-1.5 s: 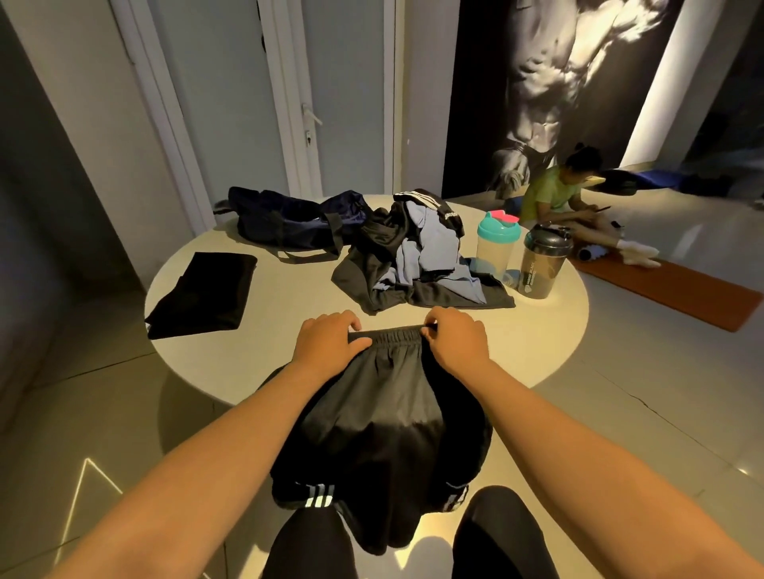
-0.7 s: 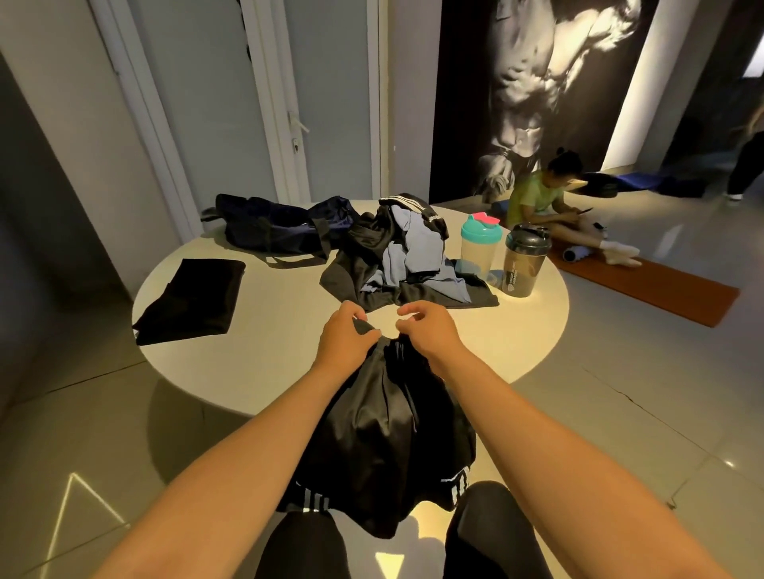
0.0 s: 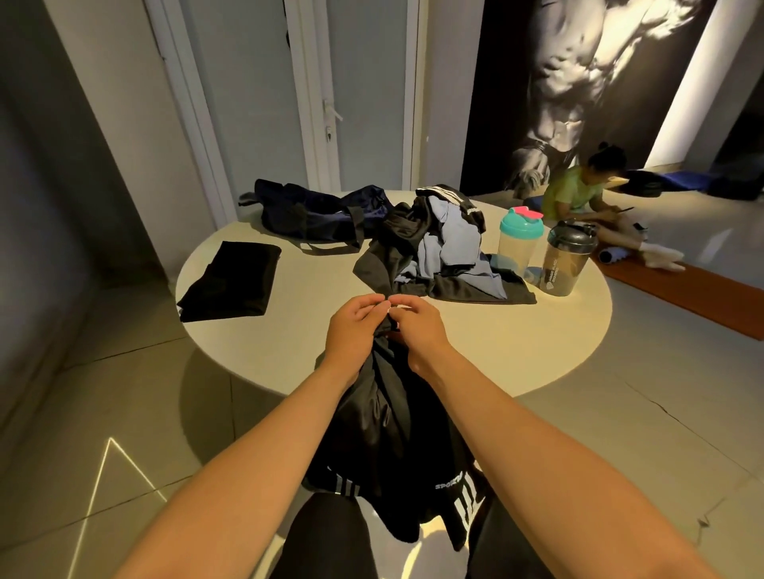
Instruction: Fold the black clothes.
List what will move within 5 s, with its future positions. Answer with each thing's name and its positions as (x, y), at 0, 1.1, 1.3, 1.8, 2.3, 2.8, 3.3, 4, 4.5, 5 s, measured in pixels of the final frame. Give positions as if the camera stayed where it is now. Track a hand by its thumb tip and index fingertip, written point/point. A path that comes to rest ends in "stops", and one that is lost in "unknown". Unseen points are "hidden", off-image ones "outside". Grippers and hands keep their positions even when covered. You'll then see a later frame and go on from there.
black shorts with white stripes: (392, 432) (392, 412) (398, 392) (413, 383) (399, 339) (401, 350) (404, 338) (380, 331) stops
left hand: (385, 302)/(385, 295) (390, 275)/(395, 257) (394, 262)/(401, 242) (395, 264)/(390, 258) (373, 245)/(368, 226) (393, 292)/(388, 283) (396, 350)/(381, 322) (336, 345)/(349, 313) (367, 361)/(364, 323) (351, 363)/(355, 334)
right hand: (390, 314)/(386, 302) (431, 267)/(432, 266) (426, 278)/(431, 276) (427, 277)/(431, 259) (394, 248)/(404, 237) (412, 293)/(421, 283) (445, 287)/(445, 286) (418, 342)/(397, 334) (405, 347)/(422, 349) (407, 350)/(414, 380)

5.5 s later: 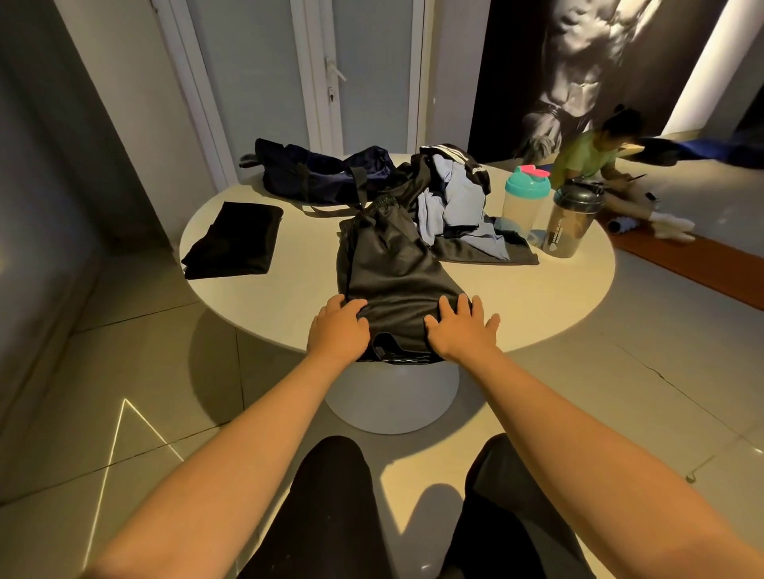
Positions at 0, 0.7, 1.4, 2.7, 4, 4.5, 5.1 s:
black shorts with white stripes: (392, 284) (381, 299) (386, 324) (374, 299) (379, 311) (369, 249) (371, 280)
left hand: (362, 317)/(362, 298) (363, 278)/(359, 254) (352, 258)/(349, 246) (338, 220)/(332, 198) (345, 221)/(345, 214) (338, 190)/(341, 172) (351, 285)/(356, 263)
right hand: (431, 315)/(445, 296) (390, 291)/(397, 266) (387, 266)/(399, 251) (366, 215)/(376, 211) (373, 228)/(383, 224) (383, 186)/(377, 177) (388, 274)/(386, 263)

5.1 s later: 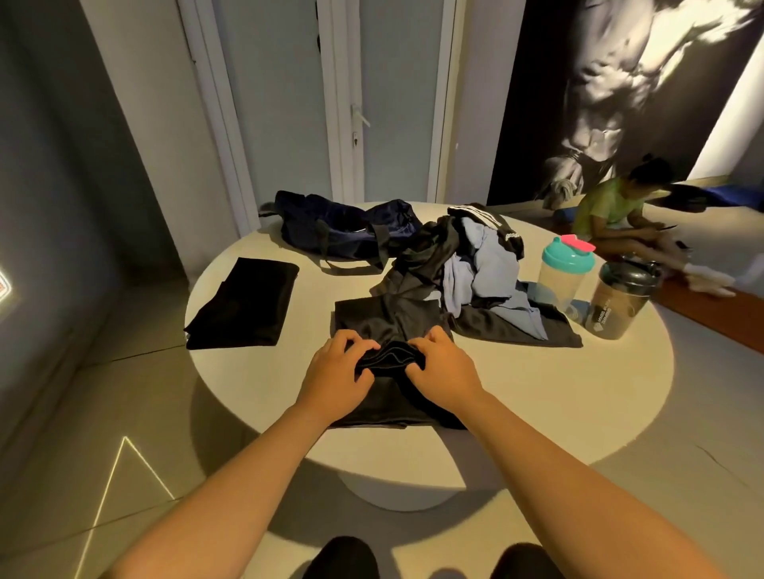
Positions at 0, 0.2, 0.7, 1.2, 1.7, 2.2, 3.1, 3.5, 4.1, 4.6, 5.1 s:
black shorts with white stripes: (392, 364) (392, 365) (394, 374) (390, 388) (396, 387) (409, 403) (424, 403) (443, 404) (420, 399) (412, 395) (419, 377)
left hand: (369, 369)/(375, 344) (385, 400)/(376, 352) (370, 407)/(385, 387) (385, 355)/(393, 349) (386, 388)/(369, 355) (399, 377)/(390, 346) (420, 394)/(413, 361) (439, 392)/(442, 392) (425, 374)/(410, 346) (388, 364)/(397, 342) (399, 377)/(399, 342)
right hand: (411, 359)/(409, 344) (422, 363)/(415, 344) (427, 409)/(417, 386) (407, 371)/(410, 345) (419, 384)/(434, 359) (422, 370)/(427, 347) (458, 381)/(470, 358) (481, 375)/(475, 341) (452, 374)/(444, 340) (413, 395)/(401, 386) (470, 393)/(448, 397)

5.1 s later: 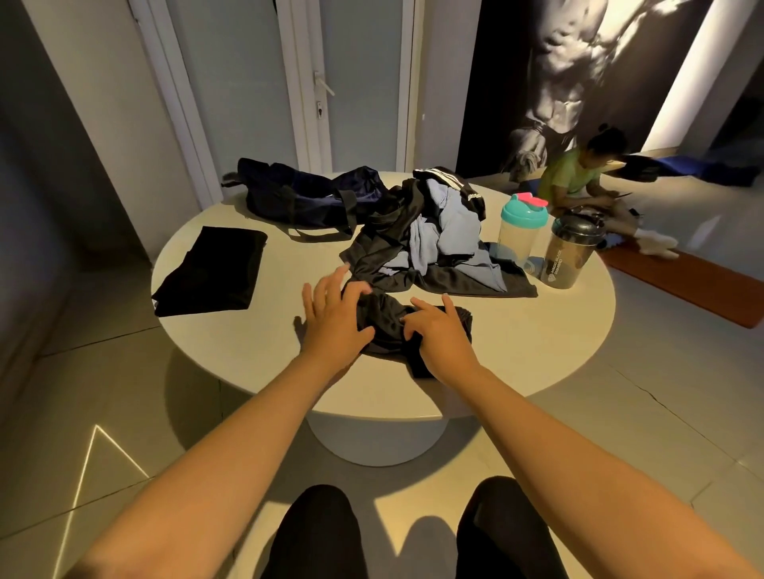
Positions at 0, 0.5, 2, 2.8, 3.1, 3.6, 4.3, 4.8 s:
black shorts with white stripes: (388, 327) (395, 327) (387, 317) (375, 338) (362, 339) (352, 336) (347, 336) (280, 288)
left hand: (369, 328)/(368, 296) (358, 337)/(370, 323) (363, 332)/(352, 301) (342, 296)/(338, 288) (353, 315)/(343, 288) (341, 317)/(337, 291) (325, 335)/(324, 315) (277, 293)/(262, 262)
right hand: (435, 338)/(415, 343) (434, 337)/(422, 330) (409, 319)/(422, 291) (388, 308)/(408, 328) (377, 314)/(377, 310) (362, 319)/(362, 286) (359, 316)/(358, 290) (292, 274)/(293, 246)

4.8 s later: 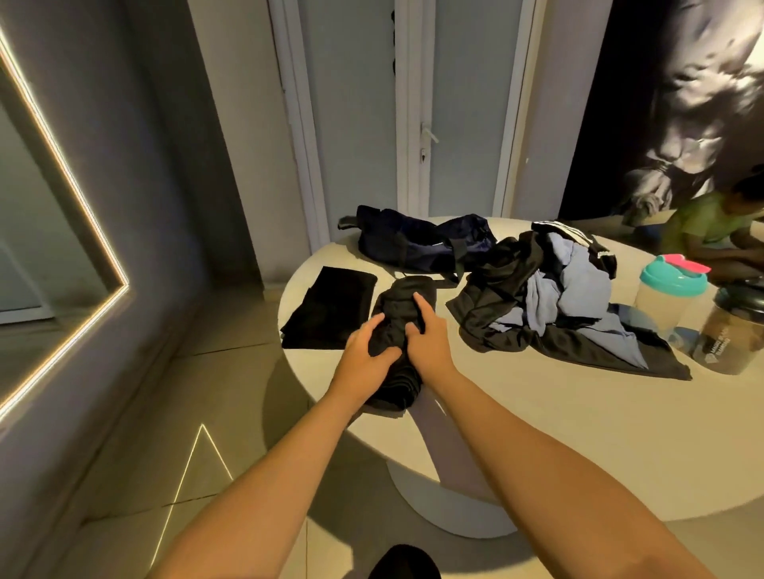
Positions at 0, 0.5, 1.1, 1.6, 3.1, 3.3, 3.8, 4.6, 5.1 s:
black shorts with white stripes: (396, 338) (334, 305) (363, 302) stops
black T-shirt: (495, 295) (495, 295) (495, 295) (499, 296) (481, 358) (482, 363) (482, 374) (483, 396) (498, 426)
light blue garment: (575, 291) (575, 291) (575, 291) (575, 291) (568, 296) (573, 285) (567, 287) (554, 292) (549, 299)
left hand: (397, 345)/(384, 312) (331, 306)/(324, 298) (359, 302)/(352, 291) (459, 346)/(456, 329) (436, 344)/(429, 362) (465, 343)/(456, 345) (456, 348)/(439, 369) (467, 364)/(447, 362) (510, 395)/(491, 403)
right hand: (410, 325)/(412, 297) (339, 298)/(343, 286) (378, 303)/(378, 295) (485, 346)/(490, 325) (529, 338)/(536, 327) (519, 330)/(524, 330) (517, 327)/(526, 307) (513, 343)/(511, 324) (522, 367)/(515, 342)

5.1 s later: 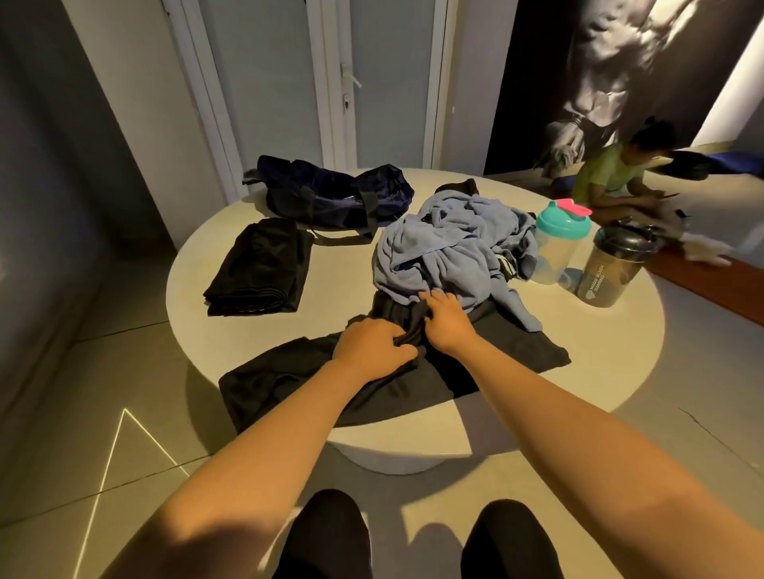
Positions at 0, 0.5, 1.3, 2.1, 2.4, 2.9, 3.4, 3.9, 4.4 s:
black T-shirt: (400, 376) (388, 385) (405, 405) (420, 431) (416, 426) (423, 427) (413, 436) (421, 438) (432, 432)
left hand: (408, 346)/(389, 355) (404, 340)/(409, 315) (396, 307)/(400, 282) (421, 364)/(420, 343) (436, 354)/(421, 361) (446, 360)/(451, 330) (471, 384)/(469, 338) (474, 386)/(471, 343) (509, 423)/(492, 349)
right hand: (427, 317)/(421, 293) (425, 300)/(431, 288) (482, 335)/(485, 336) (549, 363)/(542, 338) (496, 377)/(486, 350) (494, 374)/(480, 351) (506, 374)/(506, 360) (572, 348)/(559, 341) (533, 363)/(532, 339)

